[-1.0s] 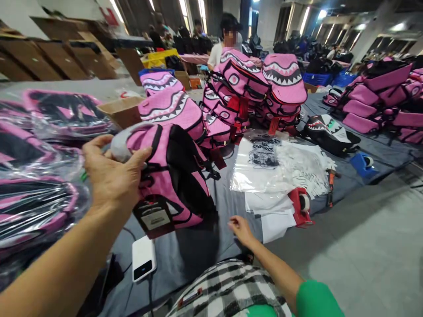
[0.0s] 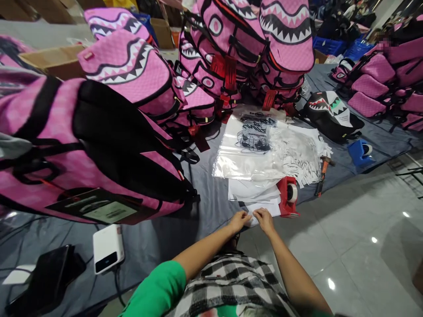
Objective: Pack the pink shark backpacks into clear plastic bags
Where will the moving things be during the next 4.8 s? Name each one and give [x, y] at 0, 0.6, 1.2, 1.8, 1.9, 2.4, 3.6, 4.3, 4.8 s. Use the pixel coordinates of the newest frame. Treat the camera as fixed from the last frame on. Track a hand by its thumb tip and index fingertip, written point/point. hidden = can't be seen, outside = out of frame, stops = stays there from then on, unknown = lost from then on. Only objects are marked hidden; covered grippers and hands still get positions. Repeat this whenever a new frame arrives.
white tissue paper sheet: [262, 211] [257, 212] [252, 216] [156, 242] [120, 261] [30, 312] outside outside outside
left hand: [251, 216]/[248, 218] [250, 213]/[246, 216] [253, 222]/[246, 194] [184, 229]/[185, 207] [162, 227]/[172, 207] [84, 200]/[81, 196] outside outside [31, 154]/[43, 171]
right hand: [253, 212]/[251, 216] [263, 200]/[261, 206] [244, 197]/[250, 201] [174, 206]/[184, 204] [164, 211]/[171, 210] [146, 230]/[155, 230] [78, 158]/[116, 159] [48, 146]/[87, 153] [16, 139]/[83, 144]

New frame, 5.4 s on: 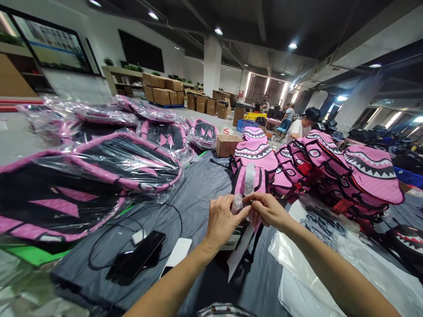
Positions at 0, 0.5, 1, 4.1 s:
pink shark backpack: [245, 220] [245, 220] [245, 220] [275, 221]
white tissue paper sheet: [242, 236] [244, 222] [247, 201] [255, 233]
left hand: [245, 204]/[239, 208] [237, 202]/[240, 203] [245, 207]/[248, 208] [264, 218]/[249, 223]
right hand: [250, 204]/[241, 205] [253, 203]/[245, 202] [247, 199]/[241, 193] [312, 297]/[306, 311]

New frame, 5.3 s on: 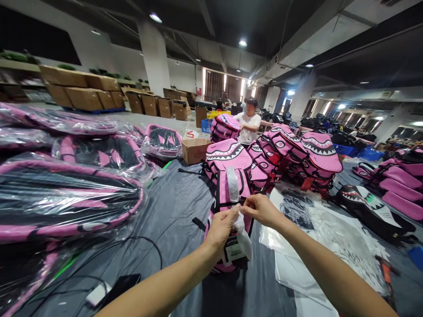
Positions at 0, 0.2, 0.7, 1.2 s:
white tissue paper sheet: [242, 234] [245, 235] [250, 238] [246, 248]
left hand: [244, 205]/[238, 222] [243, 205]/[240, 217] [238, 209]/[241, 213] [237, 209]/[240, 223]
right hand: [240, 208]/[245, 213] [243, 211]/[244, 218] [240, 214]/[241, 213] [236, 219]/[232, 226]

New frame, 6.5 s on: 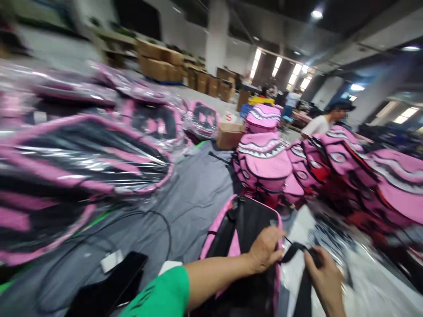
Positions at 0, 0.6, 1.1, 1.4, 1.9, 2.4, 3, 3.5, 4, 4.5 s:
pink shark backpack: [241, 255] [245, 273] [242, 267] [239, 257] [242, 252] [237, 278] [238, 261] [239, 262] [239, 279] [238, 259]
left hand: [288, 253]/[295, 233] [282, 249]/[294, 245] [274, 262]/[275, 268] [251, 287]/[250, 295] [244, 208]/[244, 200] [236, 229]/[240, 229] [254, 253]/[254, 231] [250, 252]/[254, 232] [254, 244]/[255, 229] outside
right hand: [301, 252]/[304, 252] [304, 249]/[306, 253] [286, 225]/[286, 226] [263, 216]/[264, 215] [258, 222]/[263, 211] [262, 249]/[260, 237] [257, 227]/[260, 223] [271, 227]/[267, 218] [248, 279]/[251, 256] [243, 266]/[248, 249]

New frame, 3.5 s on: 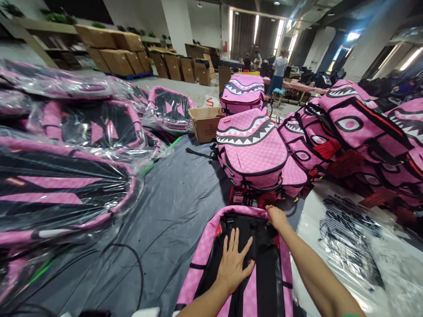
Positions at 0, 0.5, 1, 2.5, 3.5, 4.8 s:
pink shark backpack: [239, 273] [238, 302] [236, 272] [231, 312] [233, 282] outside
clear plastic bag: [344, 251] [344, 251] [344, 251] [344, 251] [350, 270] [291, 316]
left hand: [250, 259]/[251, 235] [253, 250]/[252, 231] outside [247, 301]/[254, 278] [247, 297]/[253, 275] [217, 310]/[226, 286]
right hand: [271, 222]/[266, 212] [248, 303]/[249, 272] [242, 280]/[247, 258] outside/[249, 291] [380, 270]/[369, 279] outside

